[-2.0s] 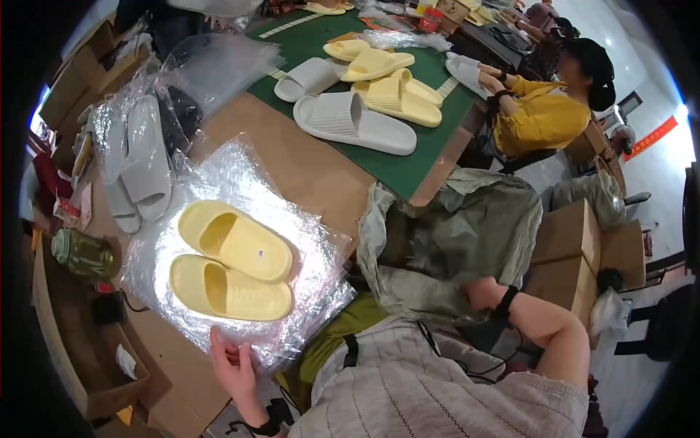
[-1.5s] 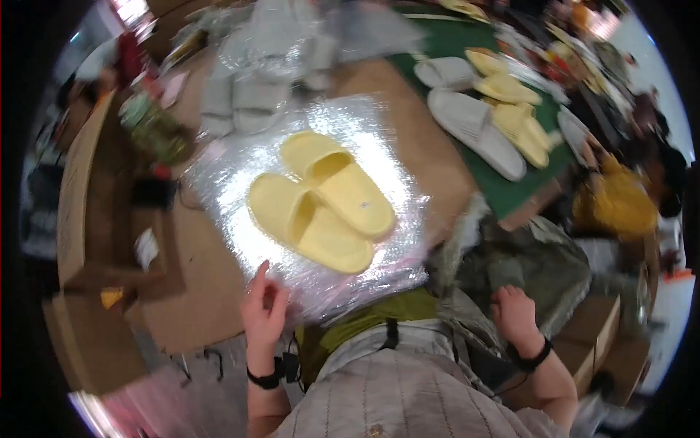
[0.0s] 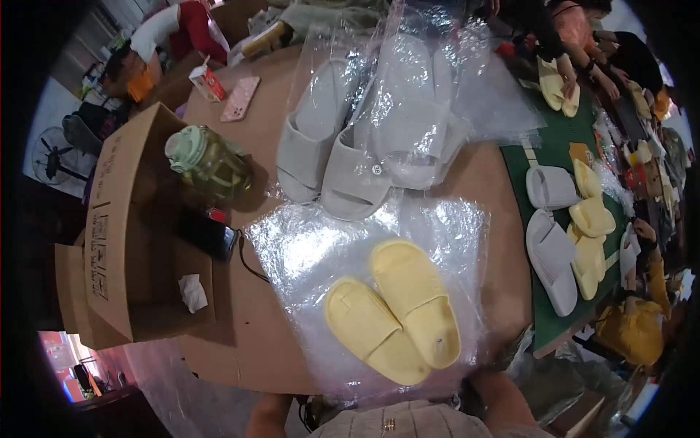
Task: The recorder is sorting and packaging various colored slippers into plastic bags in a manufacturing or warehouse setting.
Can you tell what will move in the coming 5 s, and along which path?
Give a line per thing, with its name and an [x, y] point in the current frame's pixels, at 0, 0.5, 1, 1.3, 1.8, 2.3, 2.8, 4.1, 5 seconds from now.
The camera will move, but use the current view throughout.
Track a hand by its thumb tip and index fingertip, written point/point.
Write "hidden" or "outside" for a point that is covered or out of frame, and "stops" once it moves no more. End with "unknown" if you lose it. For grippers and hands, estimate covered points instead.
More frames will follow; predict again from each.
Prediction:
left hand: [309, 362]/[311, 358] [296, 370]/[294, 365] [300, 388]/[300, 377] [305, 394]/[304, 384] [307, 408]/[307, 400] [303, 421]/[303, 415] [303, 425]/[303, 420] [315, 432]/[310, 429] [339, 421]/[334, 417]
right hand: [459, 362]/[461, 351] [454, 360]/[458, 349] [454, 378]/[458, 372] [456, 390]/[459, 384] [454, 405]/[457, 399] [440, 406]/[444, 407] [450, 415]/[451, 413] [433, 408]/[429, 405] [454, 423]/[458, 421]

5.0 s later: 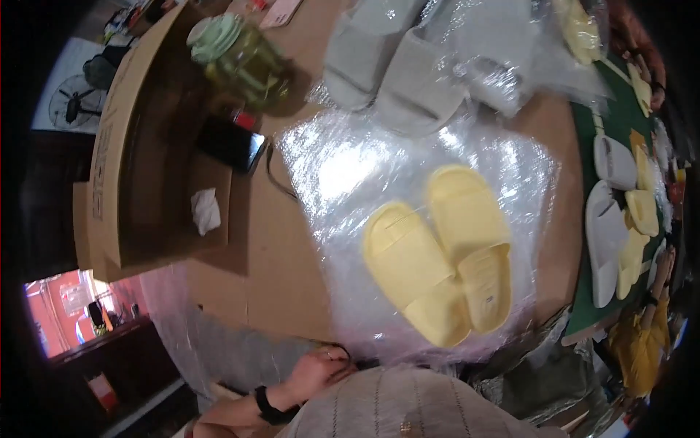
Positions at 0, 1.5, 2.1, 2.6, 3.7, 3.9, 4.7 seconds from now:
pair of yellow slippers: [442, 260] [445, 252] [475, 242] [504, 265] [537, 344] [520, 341] [476, 346]
left hand: [350, 374]/[345, 369] [393, 274]/[392, 242] [388, 270]/[378, 234] [385, 283]/[382, 254] [429, 322]/[439, 293] [417, 317]/[425, 293] [414, 298]/[411, 287]
right hand: [462, 394]/[465, 393] [434, 256]/[460, 243] [492, 245]/[498, 237] [528, 275]/[537, 268] [530, 356]/[544, 343] [517, 353]/[529, 342] [478, 360]/[489, 351]

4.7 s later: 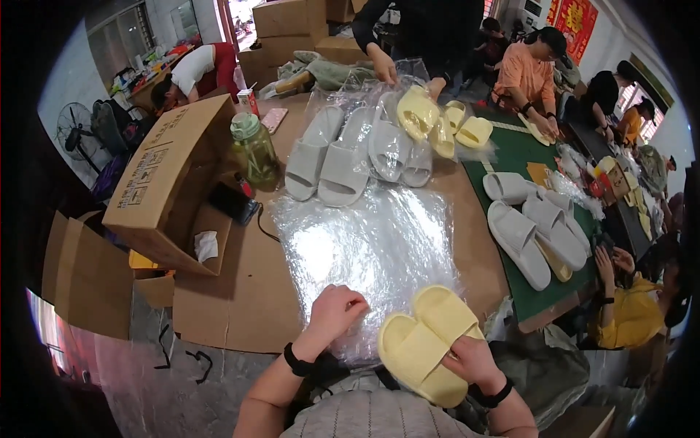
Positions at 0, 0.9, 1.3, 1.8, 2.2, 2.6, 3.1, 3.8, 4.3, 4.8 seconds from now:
pair of yellow slippers: [431, 343] [375, 256] [384, 246] [381, 246] [374, 241] [436, 274] [531, 385] hidden hidden hidden
clear plastic bag: [366, 268] [370, 269] [377, 265] [377, 259] [370, 254] [429, 281] [526, 390] hidden hidden hidden
left hand: [366, 309]/[362, 303] [396, 353]/[405, 346] [359, 320]/[354, 298] [363, 305]/[334, 262] [359, 306]/[332, 267] [348, 305]/[325, 266] [350, 305]/[330, 266] [324, 288]/[303, 261] [315, 277]/[290, 253] [325, 268]/[304, 245]
right hand: [439, 357]/[447, 349] [376, 259]/[383, 259] [391, 307]/[400, 277] [393, 255]/[406, 254] [373, 237]/[383, 242] [434, 275]/[440, 278] [538, 381]/[543, 381] [453, 270]/[455, 258] [421, 258]/[429, 257] [424, 256]/[437, 245]

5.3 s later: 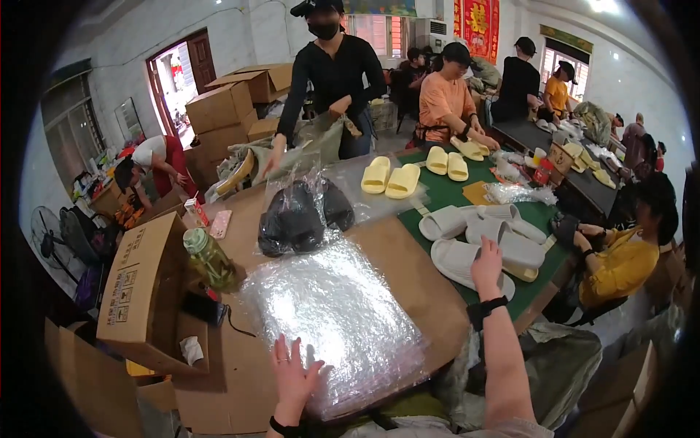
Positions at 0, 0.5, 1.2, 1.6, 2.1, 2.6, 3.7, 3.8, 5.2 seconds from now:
pair of grey slippers: [462, 250] [402, 271] [418, 235] [346, 336] [344, 345] [427, 319] [399, 378] [399, 378] [326, 314]
left hand: [318, 365]/[294, 342] [331, 368]/[309, 347] [333, 366]/[312, 345] [330, 367]/[317, 349] [329, 368]/[318, 347] [333, 371]/[308, 342] [331, 345]/[333, 338] [332, 345]/[334, 338] [315, 358]/[306, 342]
right hand: [476, 257]/[476, 238] [408, 267]/[402, 254] [435, 237]/[435, 231] [359, 332]/[358, 324] [364, 342]/[366, 334] [436, 316]/[441, 313] [412, 388]/[416, 382] [412, 387]/[418, 381] [328, 323]/[333, 301]

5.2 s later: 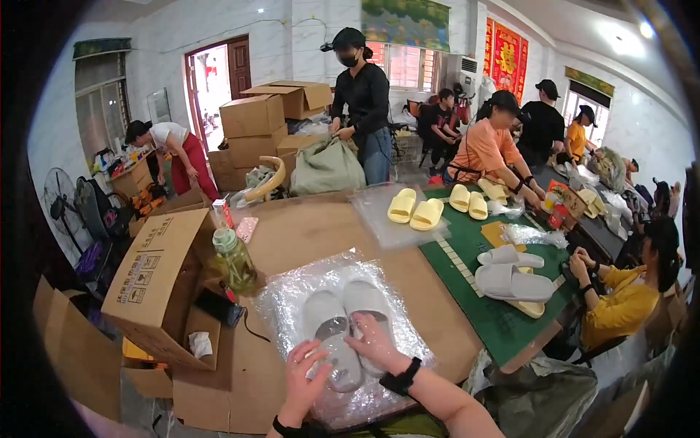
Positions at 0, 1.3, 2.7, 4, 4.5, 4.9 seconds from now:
pair of grey slippers: [348, 328] [345, 328] [341, 328] [350, 327] [333, 335] [431, 329]
clear plastic bag: [346, 337] [344, 341] [342, 335] [350, 334] [336, 341] [427, 334]
left hand: [332, 369]/[325, 353] [336, 377]/[311, 353] [332, 382]/[306, 355] [339, 384]/[314, 361] [329, 393]/[311, 366] [333, 387]/[310, 361]
right hand: [347, 338]/[354, 318] [363, 369]/[360, 351] [341, 328]/[345, 329] [359, 322]/[365, 321] [336, 337]/[343, 333] [445, 340]/[448, 337]

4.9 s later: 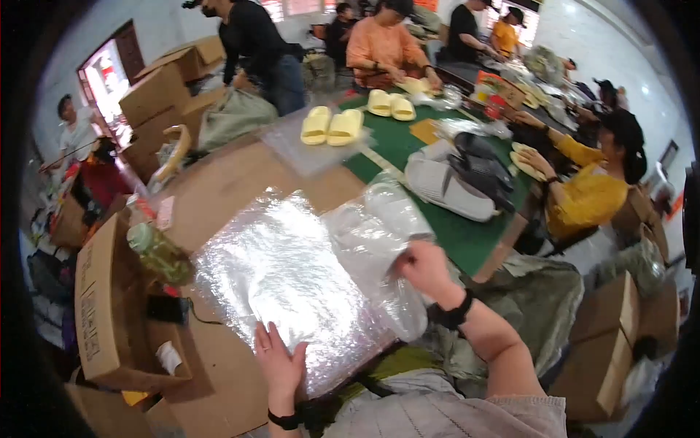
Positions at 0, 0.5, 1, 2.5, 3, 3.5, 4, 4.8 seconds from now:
pair of grey slippers: [383, 252] [528, 338] [480, 319] hidden hidden hidden hidden hidden
pair of black slippers: [482, 170] [482, 170] [482, 170] [327, 272] [314, 292] stops
clear plastic bag: [380, 260] [527, 343] [480, 323] hidden hidden hidden hidden hidden
left hand: [303, 347]/[270, 327] [298, 347]/[267, 325] [299, 348]/[266, 328] [302, 340]/[277, 322] [341, 431]/[340, 424] unknown
right hand: [402, 261]/[405, 257] [533, 329]/[539, 324] [494, 295]/[502, 297] [334, 267]/[342, 259] [307, 286]/[318, 284] [298, 294]/[309, 286] stops

